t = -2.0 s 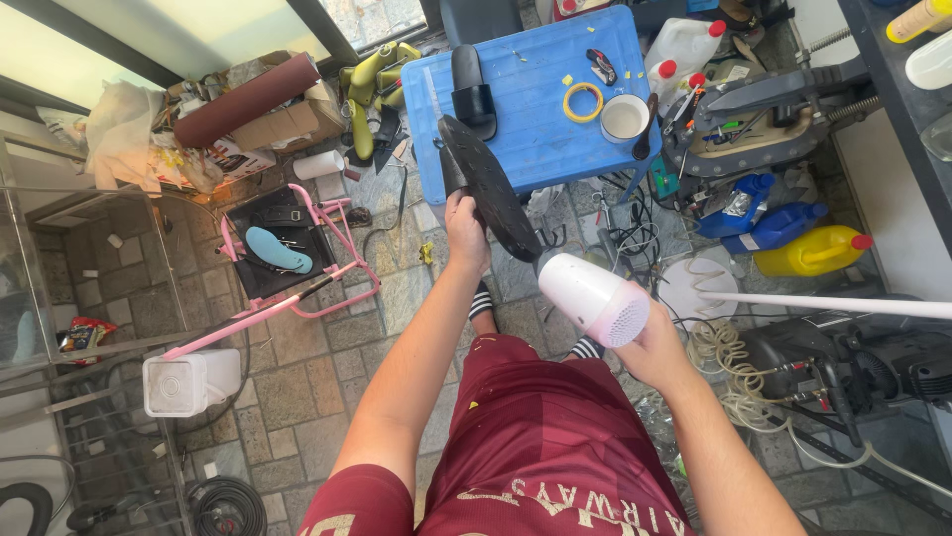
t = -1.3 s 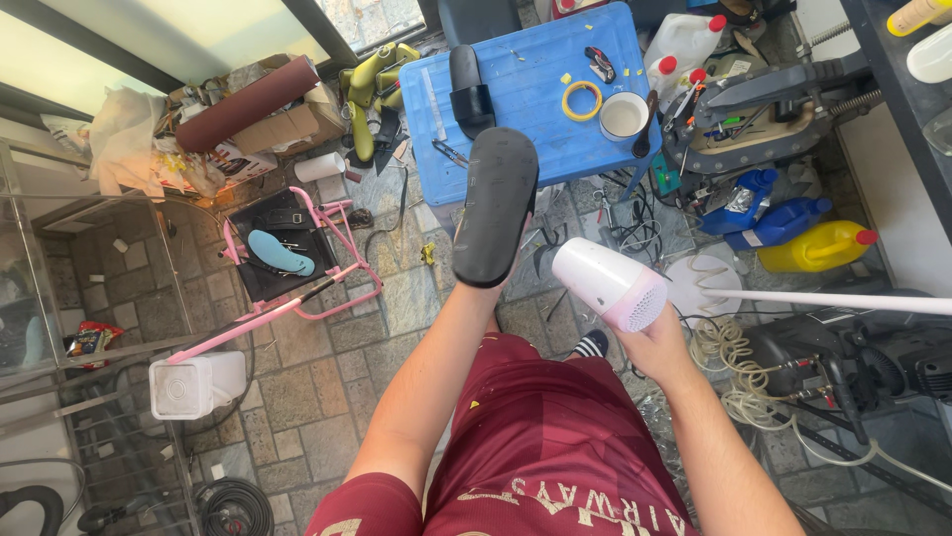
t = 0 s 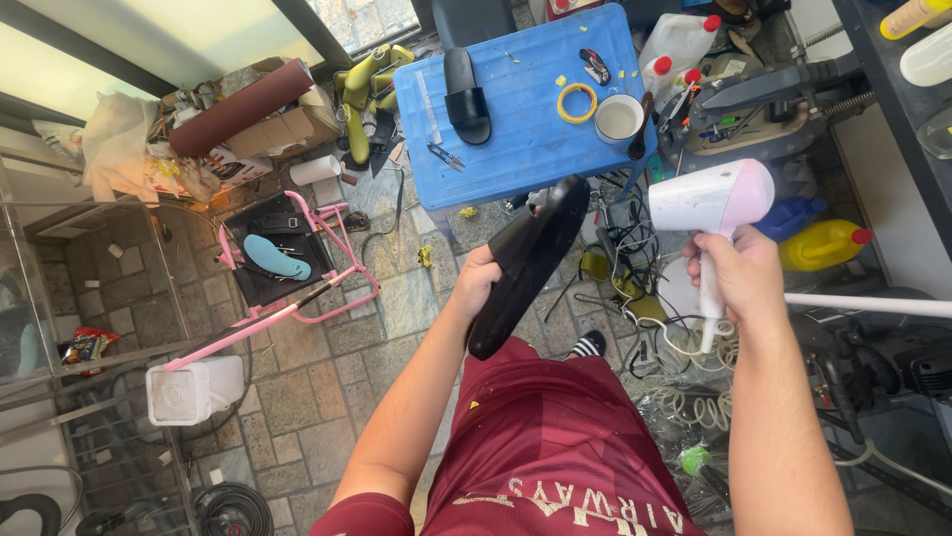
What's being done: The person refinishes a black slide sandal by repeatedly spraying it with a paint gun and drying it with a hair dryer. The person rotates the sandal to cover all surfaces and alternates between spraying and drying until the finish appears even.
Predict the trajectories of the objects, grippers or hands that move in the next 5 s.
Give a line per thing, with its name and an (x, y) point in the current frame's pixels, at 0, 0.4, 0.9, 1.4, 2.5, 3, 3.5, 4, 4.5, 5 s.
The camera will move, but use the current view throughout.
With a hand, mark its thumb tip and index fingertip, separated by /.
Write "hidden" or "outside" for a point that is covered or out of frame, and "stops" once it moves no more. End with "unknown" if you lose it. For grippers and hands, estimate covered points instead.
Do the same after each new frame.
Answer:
black slide sandal: (528, 265) (542, 262) (540, 257) (536, 257) (537, 253) (543, 283) (534, 278) (510, 241) (515, 247) (562, 256)
pink and white hair dryer: (711, 201) (693, 185) (681, 227) (668, 234) (866, 224) outside hidden hidden hidden hidden
left hand: (502, 277)/(527, 238) (516, 285)/(528, 279) (515, 280)/(516, 279) (516, 279)/(518, 277) (522, 266)/(535, 251) (533, 294)/(529, 288) (525, 285)/(528, 268) (510, 268)/(510, 251) (425, 257)/(433, 235) (542, 283)/(567, 249)
right hand: (700, 236)/(697, 235) (687, 228)/(685, 221) (680, 264)/(683, 237) (663, 268)/(675, 224) (796, 258)/(817, 263) (929, 200)/outside (848, 200)/(898, 174) (505, 315)/(520, 287) (543, 281)/(529, 272) (552, 323)/(567, 295)

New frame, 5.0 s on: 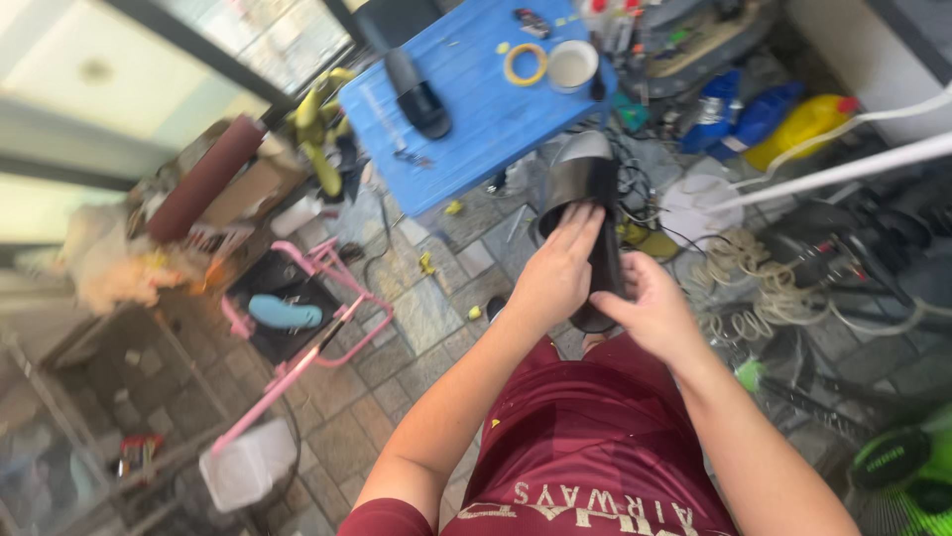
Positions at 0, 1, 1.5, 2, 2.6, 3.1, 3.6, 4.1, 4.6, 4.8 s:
black slide sandal: (588, 226) (621, 201) (553, 236) (525, 243) (516, 239) (495, 237) (546, 265) (537, 247) (484, 227) (488, 225)
metal paint spray gun: hidden outside hidden hidden (683, 212) (653, 196) (676, 183) (663, 162) (633, 177) (613, 194)
left hand: (576, 259)/(592, 218) (619, 201)/(634, 193) (538, 244)/(550, 225) (510, 248)/(524, 200) (503, 243)/(505, 240) (485, 244)/(496, 234) (531, 289)/(558, 260) (478, 247)/(532, 217) (410, 199)/(482, 178) (404, 200)/(478, 177)
right hand: (597, 295)/(603, 263) outside unknown

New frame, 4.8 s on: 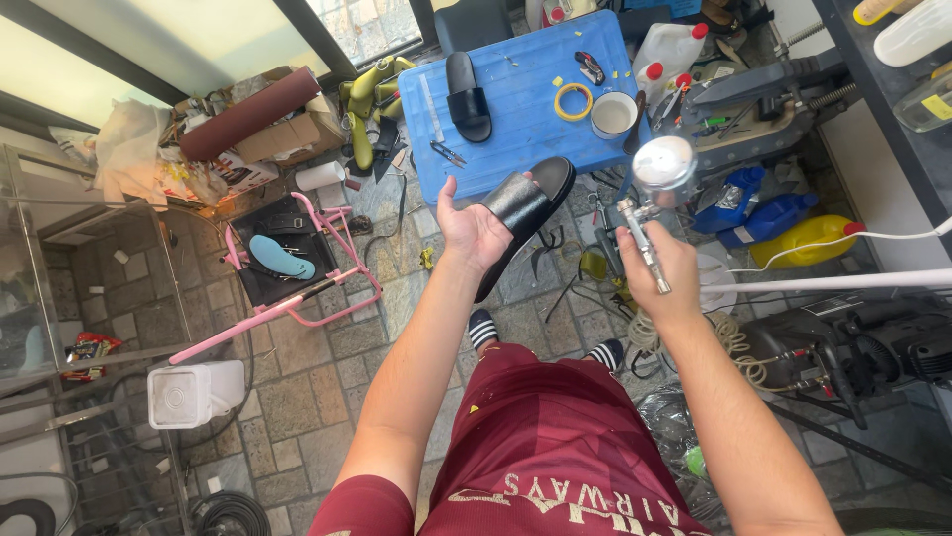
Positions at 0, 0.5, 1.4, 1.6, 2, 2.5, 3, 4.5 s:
black slide sandal: (518, 222) (514, 218) (512, 218) (509, 212) (502, 204) stops
metal paint spray gun: (646, 223) (616, 239) (607, 236) (590, 248) (582, 270) (606, 252) (572, 280) (646, 239)
left hand: (449, 174)/(522, 176) (441, 172)/(518, 170) (435, 175)/(508, 168) (429, 172)/(503, 160) (421, 168)/(495, 151) (420, 172)/(493, 154) (417, 172)/(486, 152) (433, 160)/(502, 172)
right hand: (621, 232)/(629, 238) (591, 256)/(596, 270) (587, 253)/(596, 265) (573, 268)/(586, 282) (565, 296)/(581, 317) (581, 274)/(590, 294) (564, 308)/(574, 321) (617, 259)/(624, 264)

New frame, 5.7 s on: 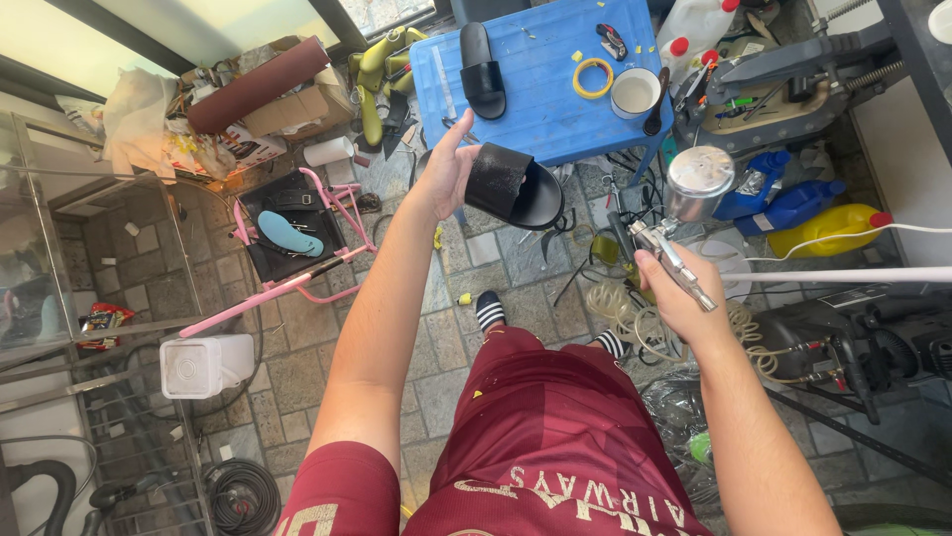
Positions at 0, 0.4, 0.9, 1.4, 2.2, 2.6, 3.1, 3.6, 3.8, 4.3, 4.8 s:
black slide sandal: (503, 185) (502, 182) (502, 188) (495, 183) (498, 173) (499, 176) (495, 176) (492, 183) (501, 198) (514, 222) (511, 224)
metal paint spray gun: (674, 238) (643, 260) (658, 247) (634, 250) (597, 270) (614, 254) (603, 251) (592, 265) (597, 260) (625, 238) (595, 274)
left hand: (464, 110)/(515, 151) (462, 108)/(505, 144) (469, 115)/(512, 160) (504, 122)/(494, 155) (487, 115)/(502, 155) (485, 116)/(505, 163) (461, 112)/(502, 155) (453, 123)/(494, 170) (458, 144)/(499, 189) (483, 169)/(506, 220) (479, 167)/(502, 221)
right hand: (638, 257)/(642, 275) (617, 283)/(623, 298) (628, 273)/(635, 291) (612, 273)/(617, 280) (584, 298)/(597, 315) (594, 280)/(599, 287) (587, 280)/(596, 290) (578, 295)/(593, 313) (582, 287)/(596, 305) (597, 258)/(606, 268) (580, 304)/(596, 321)

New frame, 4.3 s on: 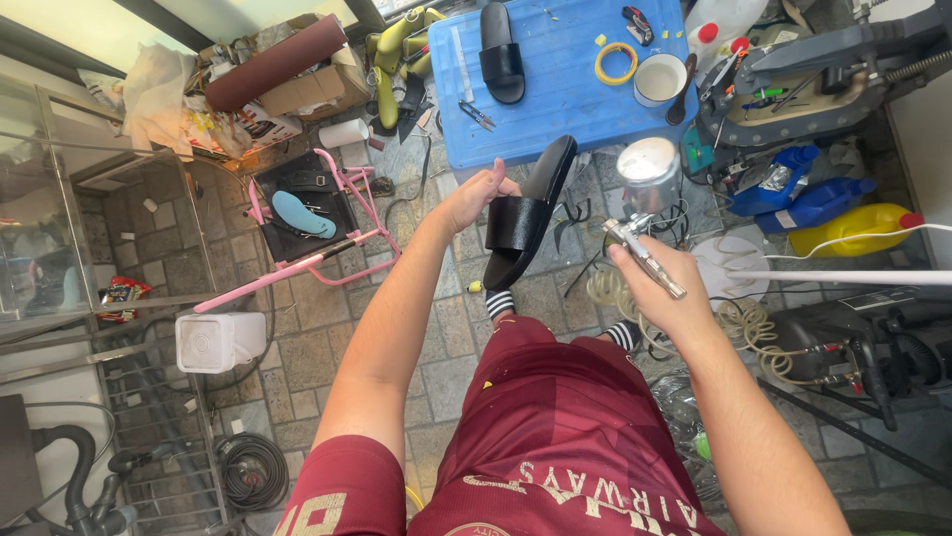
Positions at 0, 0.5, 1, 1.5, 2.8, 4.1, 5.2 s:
black slide sandal: (528, 213) (525, 215) (533, 227) (568, 250) (536, 207) (533, 205) (524, 209)
metal paint spray gun: (643, 231) (611, 267) (659, 225) (690, 209) (686, 220) (666, 219) (713, 220)
left hand: (498, 157)/(520, 211) (494, 156)/(516, 212) (503, 173)/(522, 225) (577, 279)/(555, 270) (442, 200)/(478, 197) (437, 198)/(473, 198) (434, 184)/(454, 197)
right hand: (614, 251)/(623, 262) (595, 297)/(611, 315) (623, 246)/(625, 254) (616, 218)/(645, 220) (657, 236)/(661, 246) (634, 236)/(642, 254) (669, 239)/(668, 258)

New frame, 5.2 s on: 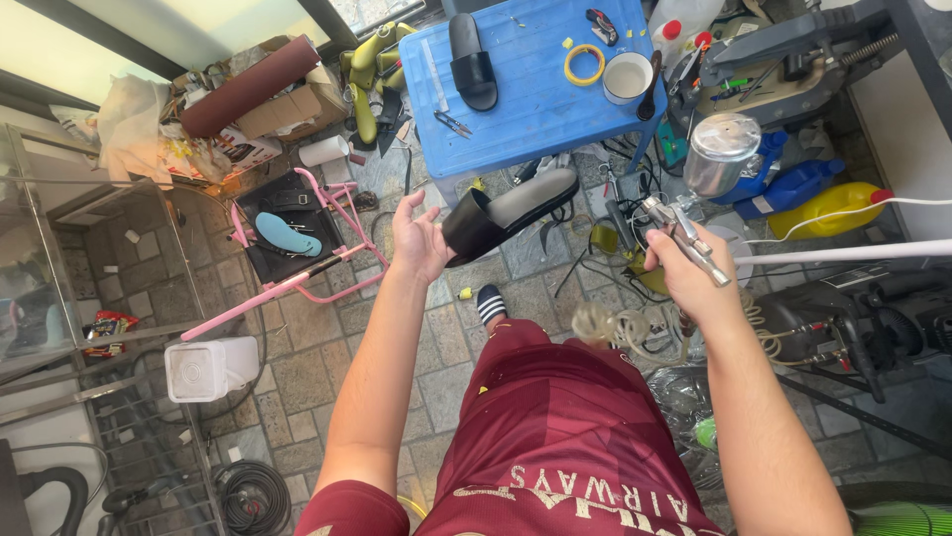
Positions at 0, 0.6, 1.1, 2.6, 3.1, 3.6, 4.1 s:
black slide sandal: (509, 213) (498, 206) (538, 230) (515, 188) (505, 182) stops
metal paint spray gun: (692, 213) (653, 225) (682, 203) (640, 237) (602, 264) (612, 251) (616, 245)
left hand: (417, 195)/(440, 206) (403, 195)/(430, 201) (439, 196)/(454, 180) (489, 150)/(510, 150) (475, 138)/(498, 157) (477, 141)/(496, 162) (480, 143)/(492, 165)
right hand: (650, 234)/(651, 253) (625, 250)/(630, 260) (621, 230)/(634, 229) (612, 259)/(626, 268) (587, 290)/(600, 296) (590, 276)/(601, 291) (596, 269)/(608, 284)

